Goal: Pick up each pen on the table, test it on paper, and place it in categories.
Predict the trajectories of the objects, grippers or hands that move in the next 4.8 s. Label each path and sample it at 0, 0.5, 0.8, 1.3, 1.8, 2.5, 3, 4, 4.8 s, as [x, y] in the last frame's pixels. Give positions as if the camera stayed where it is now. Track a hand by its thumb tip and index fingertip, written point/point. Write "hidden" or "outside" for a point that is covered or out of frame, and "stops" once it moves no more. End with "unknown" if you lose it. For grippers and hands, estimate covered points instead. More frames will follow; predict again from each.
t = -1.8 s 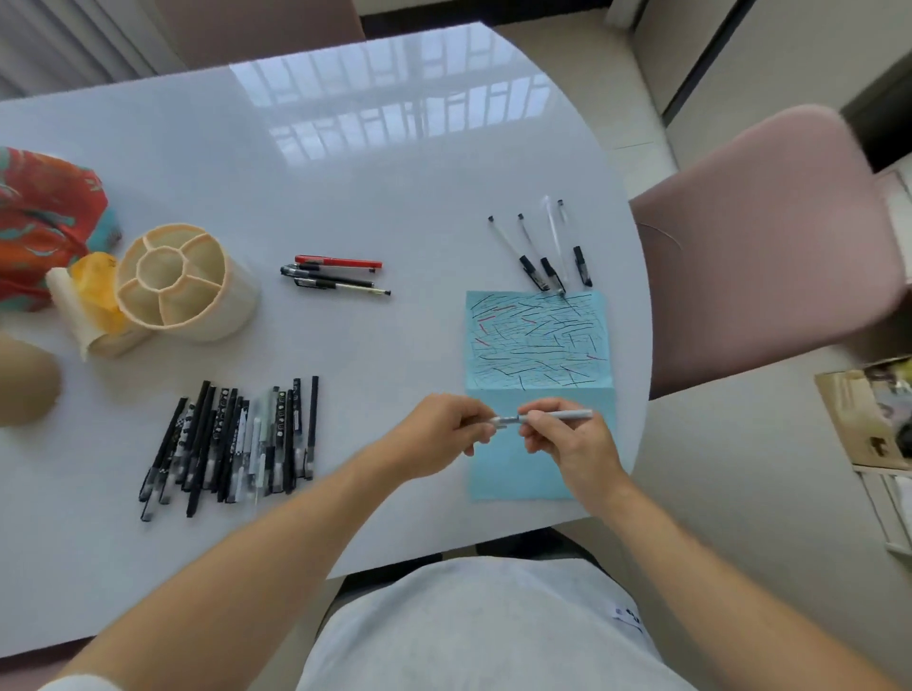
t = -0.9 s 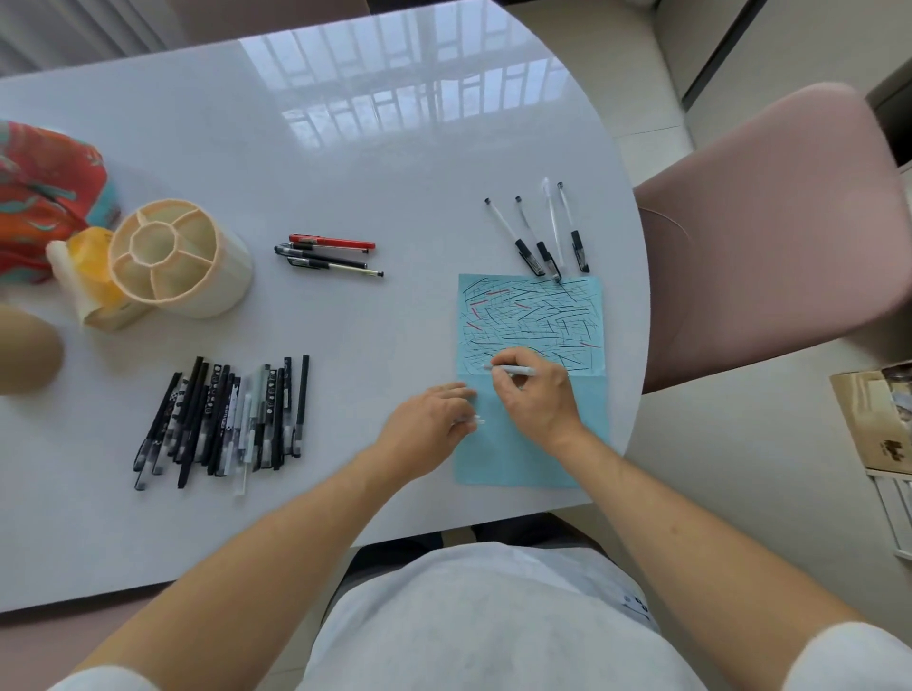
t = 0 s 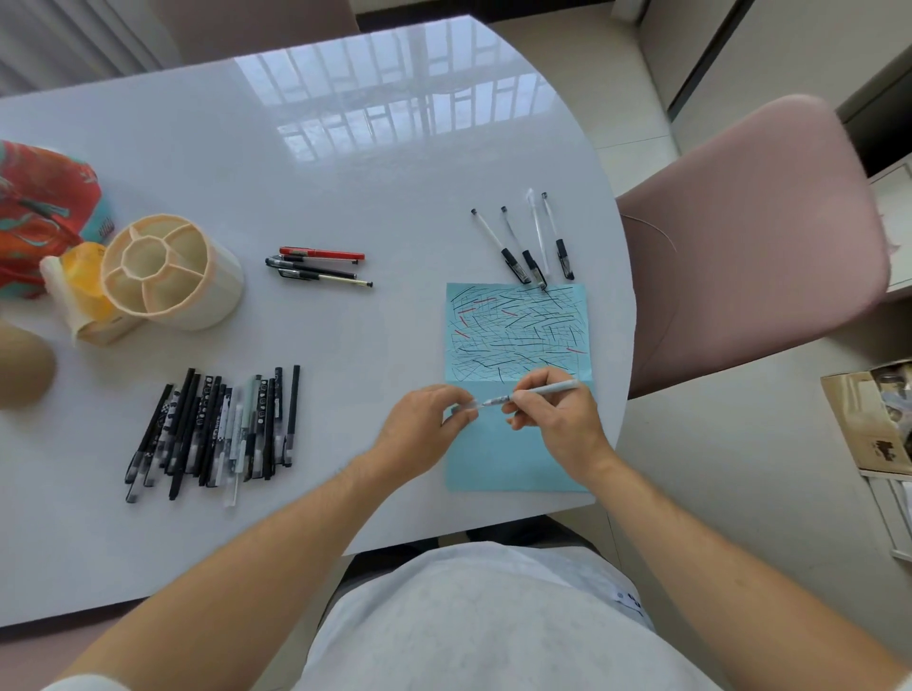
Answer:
light gray pen: [533, 392] [537, 395] [502, 390] [303, 405] [289, 418] stops
cream pen with black grip: [326, 278] [326, 278] [326, 278] [326, 278] [319, 280] [484, 393] [602, 356] [570, 354] [549, 392]
left hand: [473, 408]/[471, 405] [494, 414]/[488, 424] [470, 419]/[458, 433] [309, 428]/[295, 463] [290, 424]/[269, 458] [433, 406]/[428, 414] [494, 417]/[487, 415] [500, 417]/[493, 418] [503, 411]/[497, 414]
right hand: [515, 395]/[517, 396] [522, 395]/[520, 398] [491, 393]/[492, 394] [388, 311]/[387, 313] [369, 289]/[372, 290] [468, 390]/[461, 394] [586, 356]/[581, 355] [556, 354]/[551, 354] [535, 391]/[534, 393]

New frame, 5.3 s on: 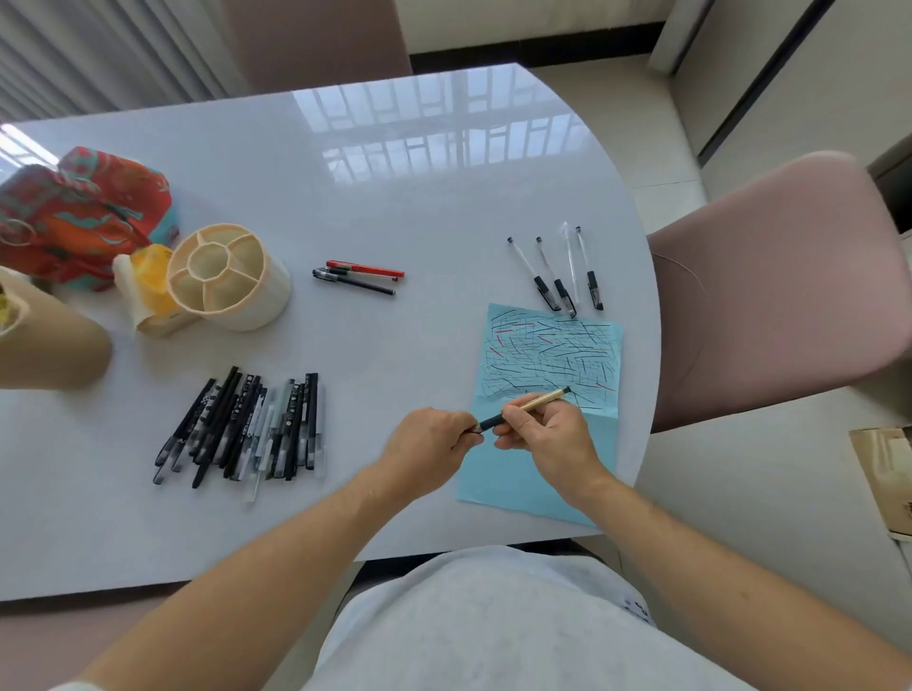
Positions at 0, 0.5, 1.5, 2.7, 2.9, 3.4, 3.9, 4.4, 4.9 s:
cream pen with black grip: [522, 409] [516, 305] [525, 257] stops
black pen: [353, 282] [353, 282] [360, 297] [641, 406] [655, 413] [642, 417] [641, 408] [560, 419] [518, 323]
left hand: [473, 430]/[464, 441] [413, 431]/[412, 410] [358, 417]/[368, 404] [501, 433]/[498, 432] [515, 443]/[510, 443] [518, 440]/[507, 447] [518, 440]/[513, 443] [509, 434]/[506, 437] [460, 394]/[462, 383]
right hand: [509, 410]/[506, 414] [511, 298]/[513, 301] [396, 303]/[397, 305] [629, 398]/[619, 399] [642, 407]/[633, 407] [626, 416]/[614, 419] [624, 405]/[618, 406] [544, 420]/[542, 422] [512, 322]/[509, 332]

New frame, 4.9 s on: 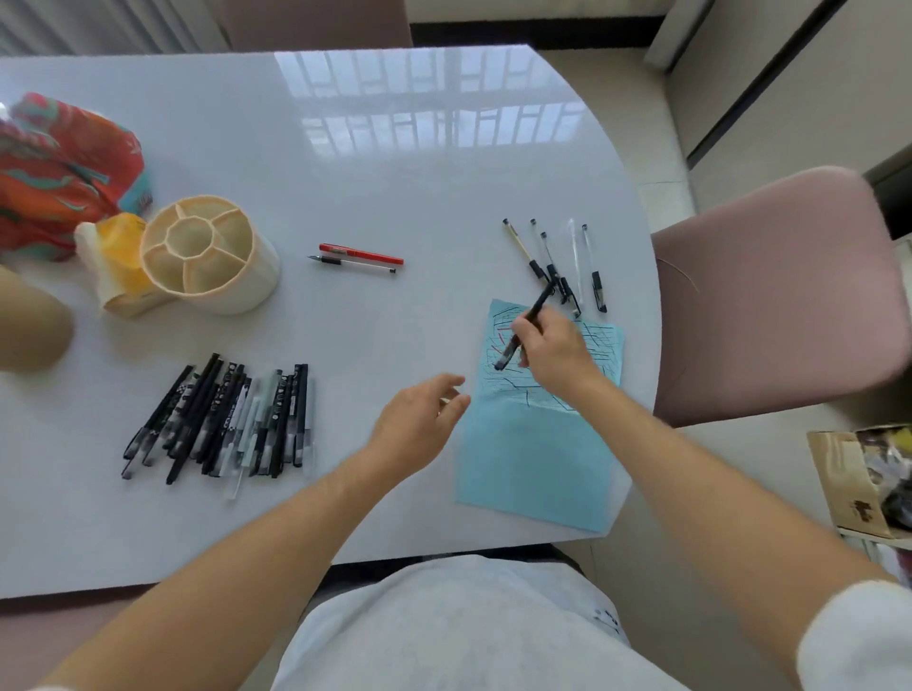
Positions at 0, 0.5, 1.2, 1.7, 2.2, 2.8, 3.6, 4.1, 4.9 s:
black pen: [526, 323] [503, 243] [517, 260] stops
clear pen with black grip: [353, 264] [353, 264] [379, 265] [627, 409] [647, 409] [658, 404] [471, 334] [337, 412] hidden
red pen: [362, 254] [362, 254] [362, 254] [362, 254] [362, 254] [362, 254] [362, 254] [362, 254] [400, 286]
left hand: [463, 395]/[464, 383] [369, 411]/[376, 398] [366, 414]/[379, 406] [474, 432]/[491, 413] [491, 442]/[508, 416] [492, 440]/[510, 417] [405, 438]/[415, 423] [331, 446]/[343, 441] [333, 407]/[345, 394]
right hand: [520, 322]/[516, 332] [508, 257]/[510, 247] [404, 287]/[404, 287] [635, 406]/[644, 409] [640, 407]/[635, 402] [653, 401]/[647, 395] [465, 325]/[473, 342] [334, 400]/[350, 391] [432, 309]/[432, 306]

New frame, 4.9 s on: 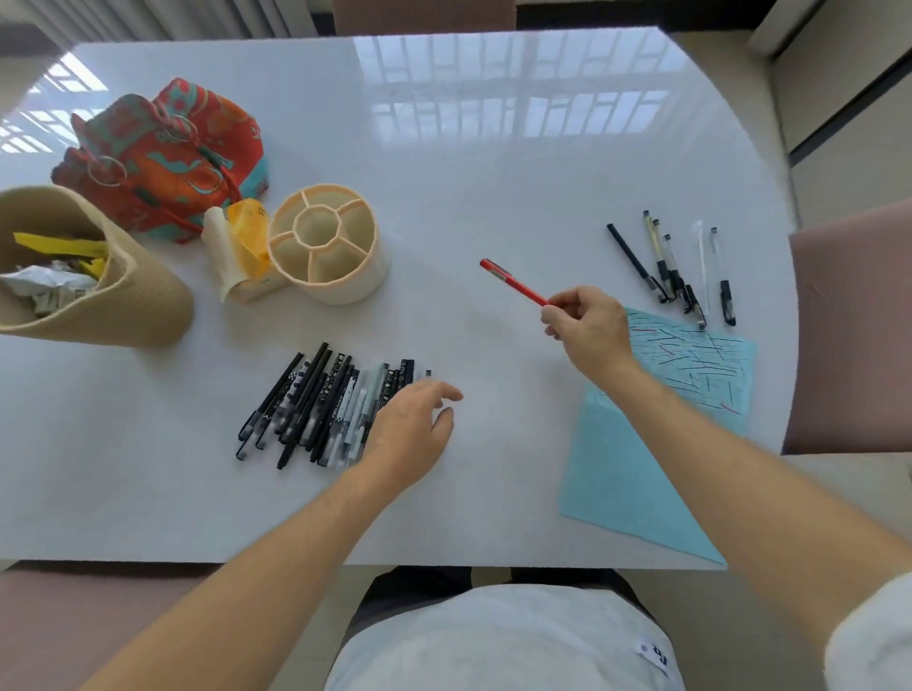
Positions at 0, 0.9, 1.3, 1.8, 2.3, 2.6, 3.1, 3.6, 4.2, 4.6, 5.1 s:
black pen: [636, 262] [636, 262] [636, 262] [636, 262] [636, 262] [636, 262] [636, 262] [636, 262] [636, 262] [647, 241] hidden
red pen: [519, 286] [846, 445] [790, 431] [781, 443] [781, 439] [725, 442] [654, 429] [484, 418] [437, 398] [438, 414] [438, 414]
bunch of black and clear pens: [681, 269] [681, 269] [681, 269] [681, 269] [681, 269] [681, 269] [681, 269] [681, 269] [681, 269] [659, 253] [664, 268]
left hand: [445, 408]/[457, 395] [596, 432]/[594, 428] [648, 473]/[644, 466] [646, 472]/[637, 471] [653, 462]/[650, 457] [659, 451]/[656, 445] [621, 449]/[609, 456] [485, 443]/[462, 462] [495, 429]/[468, 453] [495, 461]/[476, 488] [440, 474]/[421, 497]
right hand: [549, 312]/[550, 309] [832, 432]/[813, 437] [774, 428]/[776, 423] [765, 443]/[762, 447] [771, 438]/[769, 435] [743, 440]/[738, 438] [657, 431]/[654, 434] [666, 402]/[659, 409] [707, 298]/[746, 294] [646, 274]/[688, 257] [660, 276]/[686, 276]

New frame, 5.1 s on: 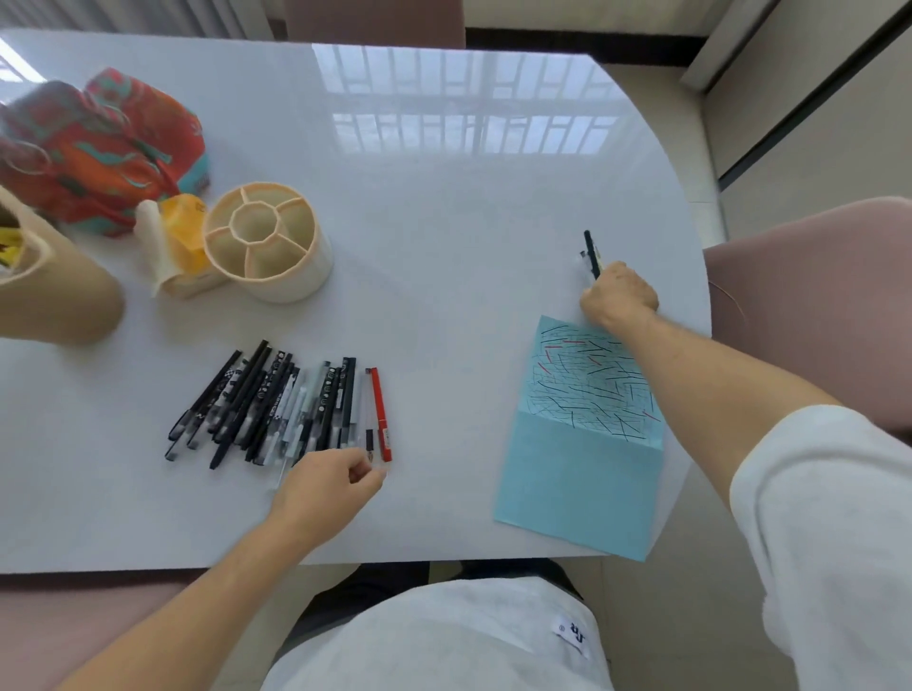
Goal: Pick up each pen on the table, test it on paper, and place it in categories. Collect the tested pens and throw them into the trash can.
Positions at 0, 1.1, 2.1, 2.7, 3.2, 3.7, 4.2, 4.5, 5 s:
bunch of black and clear pens: [596, 274] [602, 343] outside outside outside outside outside outside outside
left hand: [378, 468]/[358, 491] [351, 584]/[363, 607] outside outside outside outside outside outside outside
right hand: [591, 281]/[615, 281] [582, 333]/[582, 343] outside outside outside outside outside outside outside

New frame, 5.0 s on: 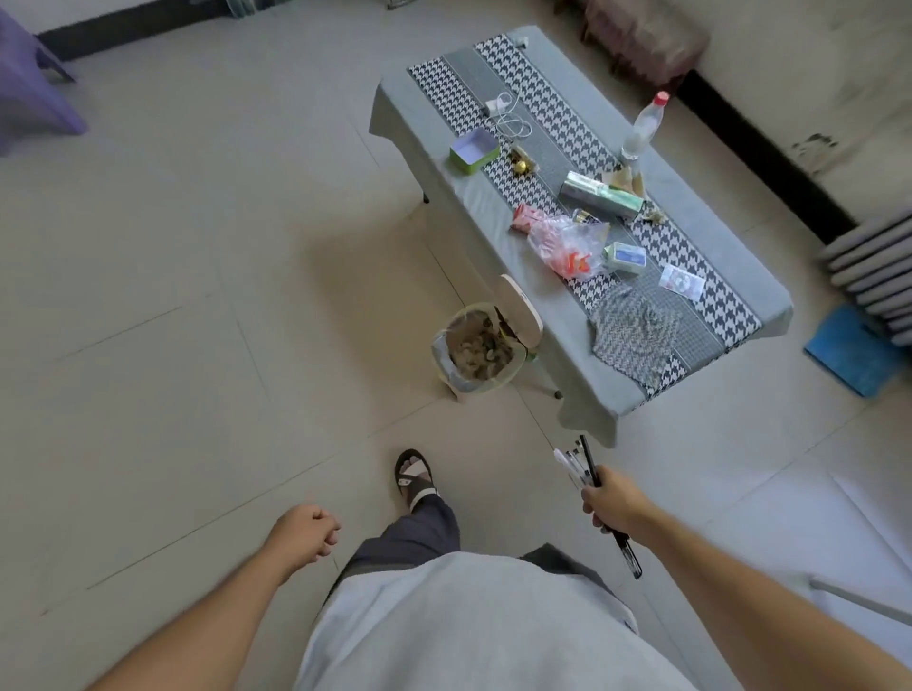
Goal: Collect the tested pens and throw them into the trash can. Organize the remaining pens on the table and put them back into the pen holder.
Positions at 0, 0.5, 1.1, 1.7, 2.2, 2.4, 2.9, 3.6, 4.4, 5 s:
bunch of black and clear pens: [598, 499] [531, 360] [483, 303] hidden hidden hidden hidden hidden hidden hidden
left hand: [330, 529]/[332, 538] [376, 370]/[378, 377] [393, 382]/[398, 388] [431, 359]/[421, 365] [471, 472]/[461, 469] [487, 567]/[480, 564] outside outside outside outside
right hand: [594, 495]/[588, 494] [526, 357]/[524, 360] [523, 347]/[519, 355] [577, 549]/[568, 546] outside outside outside outside outside unknown

